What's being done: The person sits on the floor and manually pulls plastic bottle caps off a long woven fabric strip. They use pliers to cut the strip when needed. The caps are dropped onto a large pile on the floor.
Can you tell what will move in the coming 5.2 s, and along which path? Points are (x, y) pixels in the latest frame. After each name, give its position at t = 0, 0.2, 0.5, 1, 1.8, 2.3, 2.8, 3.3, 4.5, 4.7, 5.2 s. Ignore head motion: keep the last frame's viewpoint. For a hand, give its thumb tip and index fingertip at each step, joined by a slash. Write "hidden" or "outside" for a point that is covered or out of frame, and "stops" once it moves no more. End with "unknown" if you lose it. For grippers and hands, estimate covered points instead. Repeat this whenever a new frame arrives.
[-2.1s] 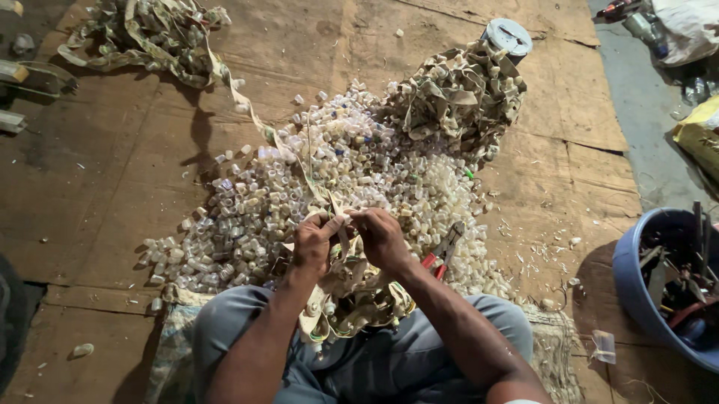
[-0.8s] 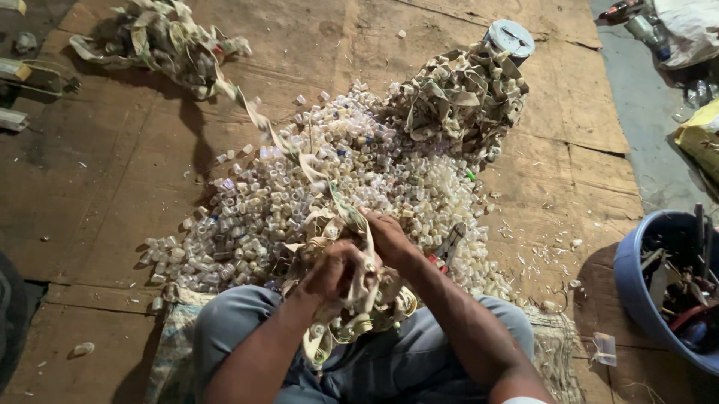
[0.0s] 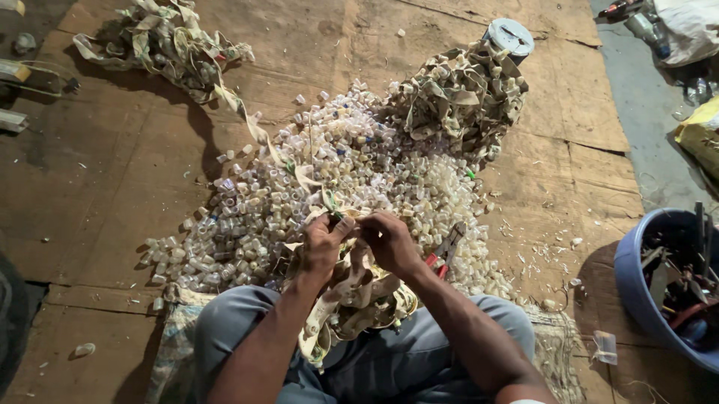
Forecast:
left hand: (351, 218)/(346, 227) (347, 215)/(337, 236) (344, 215)/(344, 231) (345, 222)/(347, 228) (373, 253)/(363, 262) (343, 225)/(349, 222) (340, 230)/(345, 223) (353, 228)/(363, 225) (340, 221)/(338, 219) (339, 217)/(336, 209) (340, 225)/(342, 225)
right hand: (359, 230)/(358, 222) (352, 235)/(351, 227) (356, 230)/(356, 219) (387, 208)/(383, 187) (359, 216)/(357, 209) (361, 217)/(359, 228) (370, 225)/(371, 239) (355, 231)/(352, 233) (352, 213)/(354, 204) (363, 213)/(357, 210) (327, 203)/(331, 192)

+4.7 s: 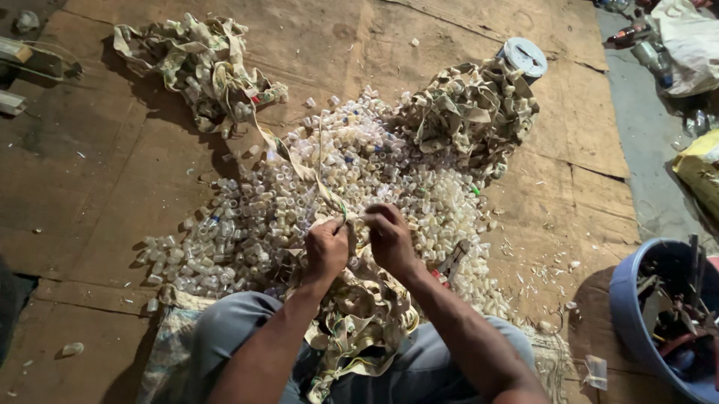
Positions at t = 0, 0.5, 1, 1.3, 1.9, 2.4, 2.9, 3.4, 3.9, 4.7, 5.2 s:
long beige woven fabric strip: (343, 214) (332, 210) (337, 214) (338, 215) (333, 208) (330, 213) (302, 204) (304, 194) (306, 192) (305, 194) (330, 230)
left hand: (344, 225)/(341, 216) (346, 233)/(347, 233) (330, 203)/(330, 199) (332, 206)/(328, 201) (327, 210)/(328, 203) (324, 210)/(322, 204) (299, 183)/(300, 180) (296, 196)/(299, 187) (297, 192)/(297, 188) (303, 186)/(306, 180) (270, 146)/(252, 131)
right hand: (370, 222)/(364, 220) (333, 210)/(338, 199) (344, 224)/(342, 228) (343, 196)/(345, 205) (339, 209)/(341, 200) (329, 181)/(319, 188) (304, 215)/(306, 201) (305, 183)/(301, 175) (309, 180)/(307, 180) (387, 174)/(385, 163) (366, 312)/(369, 257)

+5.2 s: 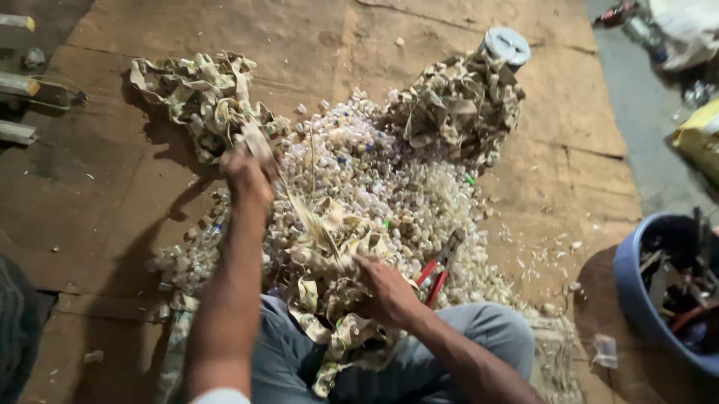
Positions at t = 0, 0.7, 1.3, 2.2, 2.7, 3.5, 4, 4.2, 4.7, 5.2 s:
long beige woven fabric strip: (315, 230) (360, 255) (328, 260) (281, 145) (303, 186) (361, 171) (363, 130) (360, 125) (370, 181) (317, 234)
left hand: (253, 151)/(236, 138) (350, 289)/(324, 248) (334, 311)/(332, 301) (280, 239)/(282, 234) (305, 246)/(307, 238) (279, 49)/(312, 68) (317, 88)/(305, 112) (360, 160)/(344, 176) (351, 277)/(349, 271) (306, 242)/(323, 247)
right hand: (352, 308)/(353, 254) (417, 224)/(405, 217) (345, 340)/(347, 278) (372, 92)/(380, 73) (360, 302)/(361, 300) (409, 257)/(410, 246) (432, 255)/(426, 250) (458, 233)/(441, 227) (489, 204)/(477, 195) (343, 309)/(342, 307)

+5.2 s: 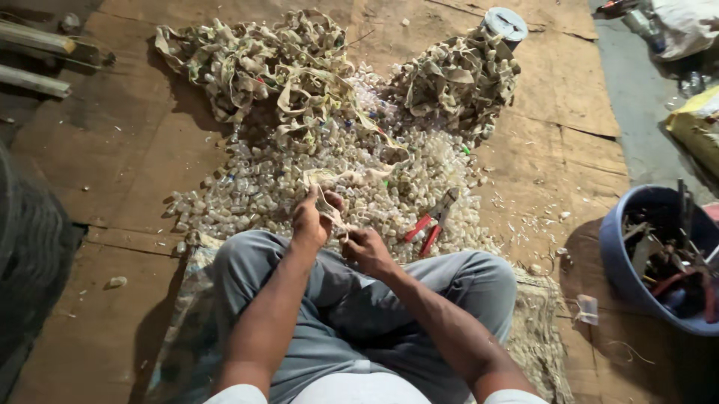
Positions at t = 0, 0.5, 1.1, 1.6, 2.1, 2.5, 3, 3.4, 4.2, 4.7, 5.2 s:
long beige woven fabric strip: (320, 177) (328, 182) (341, 185) (335, 189) (334, 177) (327, 181) (337, 173) (342, 181) (331, 184) (327, 177) (330, 175)
red-handled pliers: (434, 220) (434, 220) (434, 220) (438, 217) (441, 196) (378, 202) (427, 189) (382, 191) (408, 202) (358, 250) (361, 248)
left hand: (311, 186)/(326, 190) (338, 194)/(334, 207) (354, 204)/(358, 208) (342, 196)/(343, 193) (342, 188)/(342, 183) (333, 192)/(337, 192) (342, 190)/(346, 192) (354, 198)/(359, 201) (343, 191)/(333, 188) (338, 187)/(332, 184) (344, 192)/(338, 189)
right hand: (341, 240)/(341, 241) (354, 235)/(364, 215) (371, 222)/(369, 219) (425, 229)/(445, 224) (424, 219)/(421, 214) (357, 236)/(365, 225) (403, 215)/(408, 195) (367, 209)/(365, 210) (396, 215)/(392, 206) (364, 274)/(353, 264) (365, 269)/(356, 259)

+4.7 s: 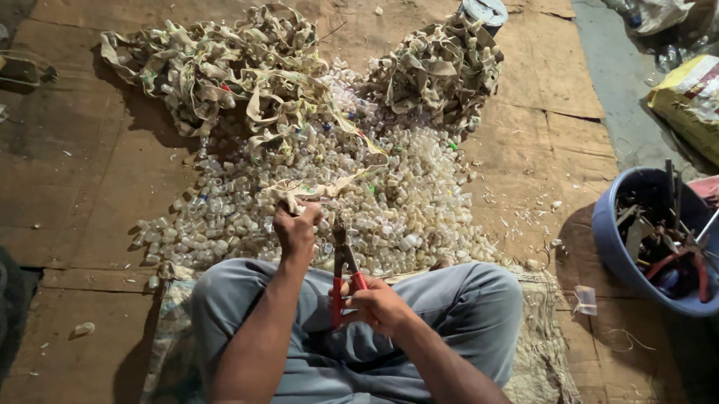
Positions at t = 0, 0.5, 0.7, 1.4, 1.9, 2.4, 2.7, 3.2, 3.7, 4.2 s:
long beige woven fabric strip: (303, 194) (306, 193) (306, 194) (288, 183) (292, 191) (333, 206) (340, 208) (331, 203) (329, 189) (331, 192)
red-handled pliers: (344, 266) (348, 263) (348, 263) (373, 257) (365, 241) (364, 190) (374, 189) (373, 202) (379, 197) (383, 199)
left hand: (316, 205)/(309, 202) (323, 210)/(316, 208) (325, 212)/(317, 211) (281, 185)/(272, 184) (318, 215)/(317, 211) (338, 252)/(333, 247) (336, 220)/(338, 219) (331, 216)/(326, 214) (343, 227)/(340, 223) (360, 227)/(360, 210)
right hand: (352, 299)/(339, 289) (353, 294)/(343, 283) (355, 291)/(348, 284) (367, 269)/(360, 269) (365, 263)/(361, 259) (352, 218)/(354, 205) (358, 218)/(362, 209) (356, 219)/(369, 204) (361, 217)/(369, 205) (366, 215)/(374, 207)

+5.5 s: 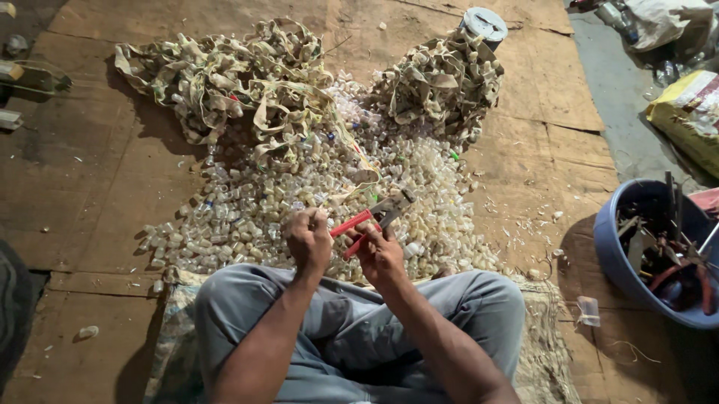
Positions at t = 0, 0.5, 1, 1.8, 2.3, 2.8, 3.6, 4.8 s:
long beige woven fabric strip: (337, 198) (333, 196) (327, 203) (329, 200) (332, 200) (299, 204) (338, 199) (353, 210)
red-handled pliers: (373, 219) (364, 228) (353, 234) (347, 233) (369, 227) (368, 223) (364, 189) (386, 197)
left hand: (319, 213)/(319, 215) (313, 205)/(314, 207) (311, 203)/(312, 200) (320, 208)/(319, 205) (318, 219)/(323, 207) (273, 178)/(285, 180) (329, 194)/(333, 172) (343, 212)/(350, 203)
right hand: (370, 228)/(370, 221) (345, 241)/(343, 235) (366, 266)/(365, 262) (346, 256)/(347, 259) (365, 237)/(361, 241) (361, 234)/(362, 244) (352, 207)/(359, 191) (369, 205)/(374, 204)

